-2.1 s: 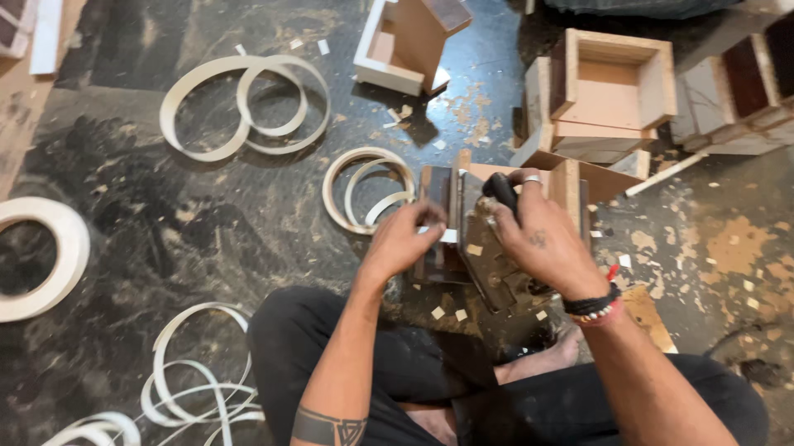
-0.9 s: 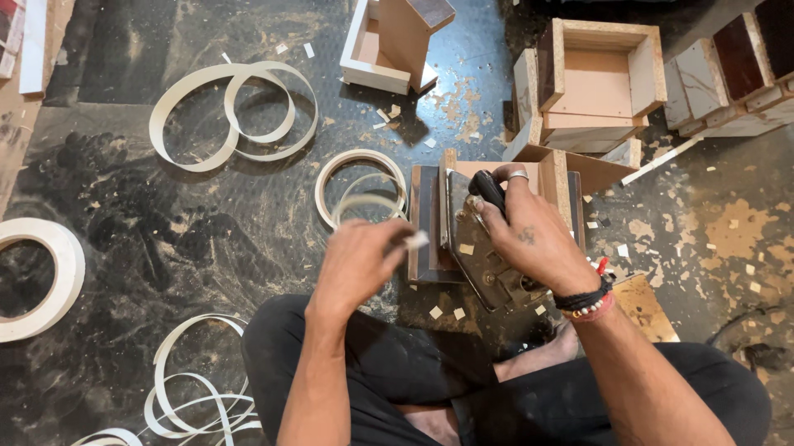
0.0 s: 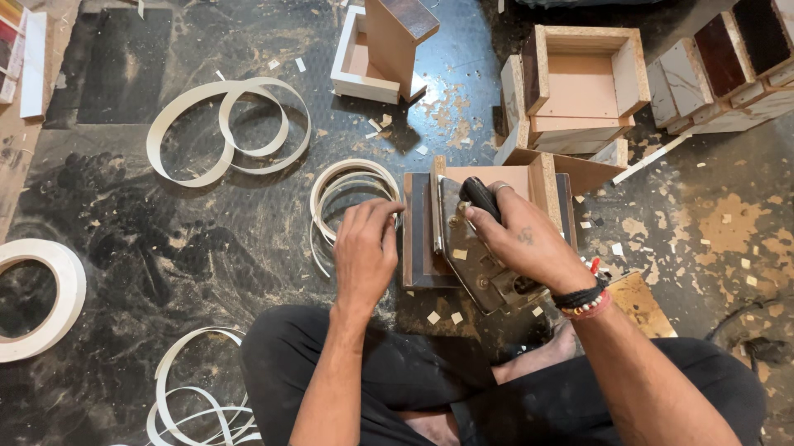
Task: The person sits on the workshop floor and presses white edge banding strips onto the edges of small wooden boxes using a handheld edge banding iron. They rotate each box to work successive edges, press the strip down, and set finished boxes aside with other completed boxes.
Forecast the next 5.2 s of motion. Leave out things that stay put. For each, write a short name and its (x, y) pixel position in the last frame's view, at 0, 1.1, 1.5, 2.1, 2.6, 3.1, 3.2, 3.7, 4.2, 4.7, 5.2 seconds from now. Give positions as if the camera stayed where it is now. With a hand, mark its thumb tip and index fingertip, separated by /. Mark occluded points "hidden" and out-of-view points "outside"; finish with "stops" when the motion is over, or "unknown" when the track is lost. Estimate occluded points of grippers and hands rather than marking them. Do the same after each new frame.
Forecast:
black-handled metal iron: (486, 242) (567, 246) (475, 243) (604, 250) (630, 287) (651, 288) stops
left hand: (388, 225)/(397, 209) (450, 254)/(452, 224) (387, 225)/(393, 206) (455, 253)/(458, 241) (452, 251)/(453, 240) (447, 222)/(455, 198) (445, 197)/(447, 172) (446, 204)/(455, 170) (532, 269)/(528, 207) (454, 256)/(467, 221) (456, 252)/(465, 220)
right hand: (469, 208)/(485, 205) (560, 207)/(582, 201) (455, 217)/(475, 205) (606, 212)/(625, 192) (618, 254)/(626, 238) (571, 212)/(575, 202) (499, 202)/(502, 197) (496, 202)/(504, 197) (534, 186)/(540, 149) (516, 195)/(529, 154) (452, 228)/(459, 177)

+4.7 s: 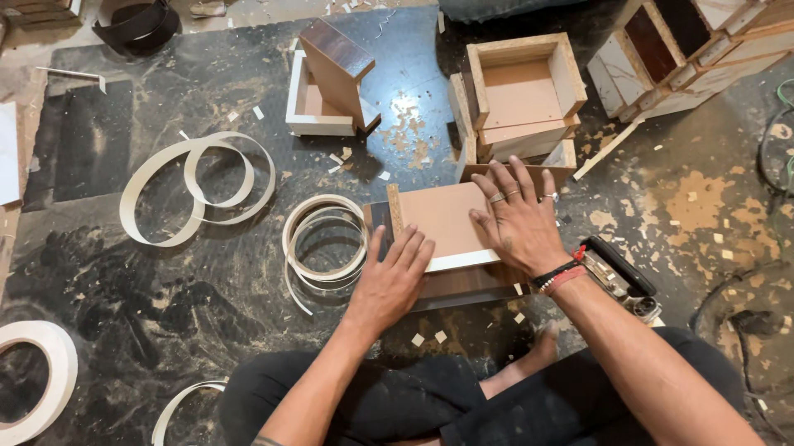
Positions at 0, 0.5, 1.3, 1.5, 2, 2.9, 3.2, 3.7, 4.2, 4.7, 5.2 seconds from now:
left hand: (423, 279)/(428, 243) (424, 274)/(427, 242) (492, 321)/(482, 274) (434, 276)/(421, 249) (366, 267)/(370, 251) (350, 233)/(335, 196) (439, 278)/(451, 265) (435, 280)/(448, 261) (459, 284)/(463, 252) (457, 280)/(460, 263) (459, 279)/(457, 263)
right hand: (472, 211)/(476, 170) (413, 253)/(412, 203) (487, 279)/(507, 237) (483, 277)/(500, 237) (517, 240)/(519, 218) (508, 247)/(518, 224) (508, 257)/(520, 221) (493, 271)/(496, 243) (517, 261)/(518, 239) (528, 260)/(530, 238) (598, 258)/(613, 265)

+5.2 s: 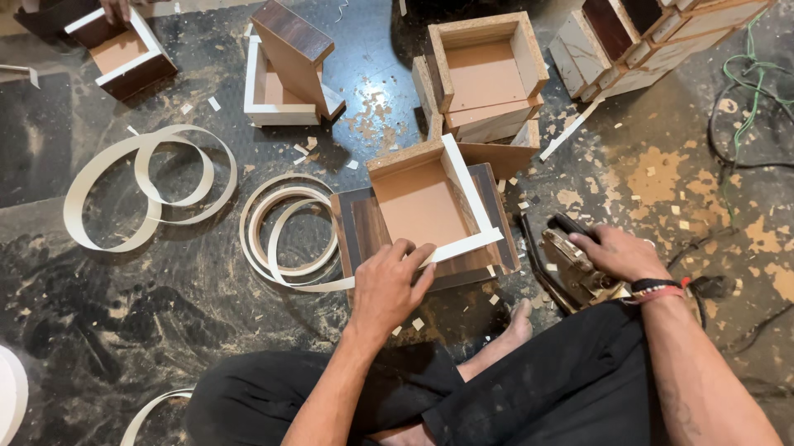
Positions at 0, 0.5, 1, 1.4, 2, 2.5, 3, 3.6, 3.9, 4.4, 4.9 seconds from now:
black-handled metal iron: (576, 261) (560, 219) (487, 236) (453, 248) (427, 259) (424, 262) (423, 262) (421, 261) (421, 261) (421, 263) (490, 241)
left hand: (431, 264)/(429, 248) (432, 265)/(432, 246) (434, 265)/(432, 247) (402, 263)/(397, 262) (405, 263)/(395, 265) (403, 264)/(395, 266) (399, 262)/(393, 267) (394, 271)/(388, 269) (391, 294)/(382, 293) (373, 267)/(372, 254) (414, 274)/(405, 259)
right hand: (567, 235)/(581, 242) (587, 196)/(586, 199) (494, 207)/(509, 196) (460, 219)/(469, 200) (436, 229)/(446, 211) (433, 231)/(445, 214) (431, 231)/(443, 214) (431, 231)/(443, 215) (431, 231)/(443, 213) (432, 233)/(447, 213) (501, 208)/(515, 188)

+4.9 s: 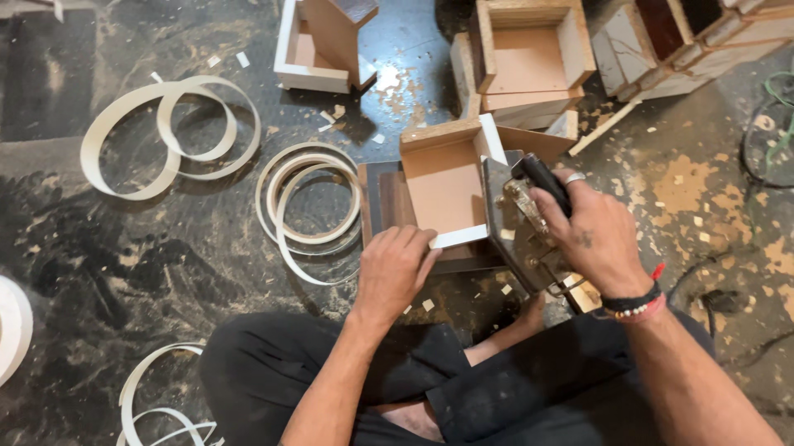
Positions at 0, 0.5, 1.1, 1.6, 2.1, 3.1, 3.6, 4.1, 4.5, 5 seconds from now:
black-handled metal iron: (531, 223) (608, 226) (614, 258) stops
left hand: (438, 253)/(431, 237) (438, 252)/(433, 235) (445, 251)/(444, 233) (442, 253)/(437, 237) (451, 256)/(445, 226) (461, 254)/(456, 209) (461, 258)/(458, 213) (461, 257)/(457, 215) (461, 258)/(458, 223) (460, 257)/(459, 223)
right hand: (536, 195)/(551, 177) (600, 208)/(622, 194) (581, 213)/(589, 205) (415, 193)/(418, 176) (507, 144)/(507, 120) (541, 179)/(540, 174) (528, 218)/(528, 226) (513, 225)/(525, 225) (530, 218)/(527, 218) (527, 216)/(523, 217)

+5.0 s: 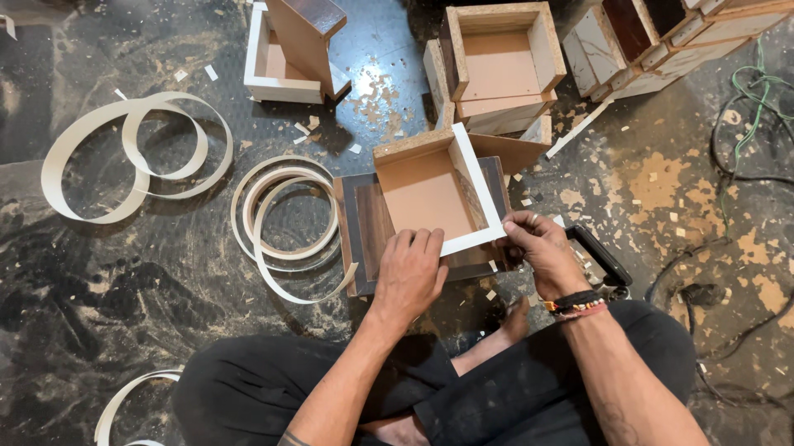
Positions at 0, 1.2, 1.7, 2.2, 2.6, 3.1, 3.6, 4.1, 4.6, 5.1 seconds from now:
black-handled metal iron: (592, 264) (592, 264) (592, 264) (592, 264) (592, 264) (592, 264) (592, 264) (592, 264) (592, 264) (593, 244)
small open wooden box: (435, 192) (460, 222) (455, 208) (453, 208) (459, 205) (440, 202) stops
left hand: (442, 267)/(439, 234) (408, 280)/(437, 251) (470, 280)/(469, 256) (360, 263)/(335, 244) (349, 251)/(339, 255) (419, 271)/(419, 259) (454, 287)/(449, 260) (429, 271)/(430, 255) (423, 271)/(430, 257) (420, 271)/(430, 256)
right hand: (507, 222)/(503, 223) (518, 227)/(559, 173) (508, 204)/(514, 171) (492, 246)/(471, 224) (504, 236)/(490, 221) (486, 261)/(474, 240) (464, 286)/(467, 267) (499, 251)/(498, 233) (567, 215)/(576, 203) (599, 207)/(607, 205)

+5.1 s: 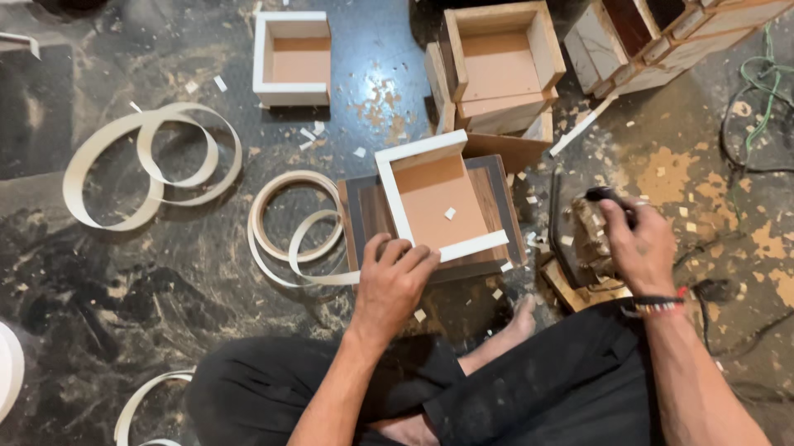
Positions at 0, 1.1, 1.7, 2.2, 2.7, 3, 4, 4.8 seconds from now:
black-handled metal iron: (593, 238) (437, 269) (408, 277) (392, 283) (391, 281) (390, 281) (396, 281) (403, 274)
coiled white edge banding strip: (299, 229) (282, 238) (284, 241) (285, 241) (284, 239) (284, 238) (282, 237) (289, 243)
left hand: (423, 270)/(432, 254) (403, 257)/(393, 245) (401, 262)/(397, 261) (405, 260)/(397, 261) (400, 260)/(396, 262) (403, 260)/(397, 262) (405, 283)/(396, 278) (377, 270)/(378, 259)
right hand: (602, 202)/(611, 200) (461, 213)/(481, 201) (444, 221)/(461, 199) (432, 218)/(448, 193) (433, 220)/(447, 192) (432, 220)/(447, 194) (430, 221)/(446, 197) (429, 223)/(449, 208)

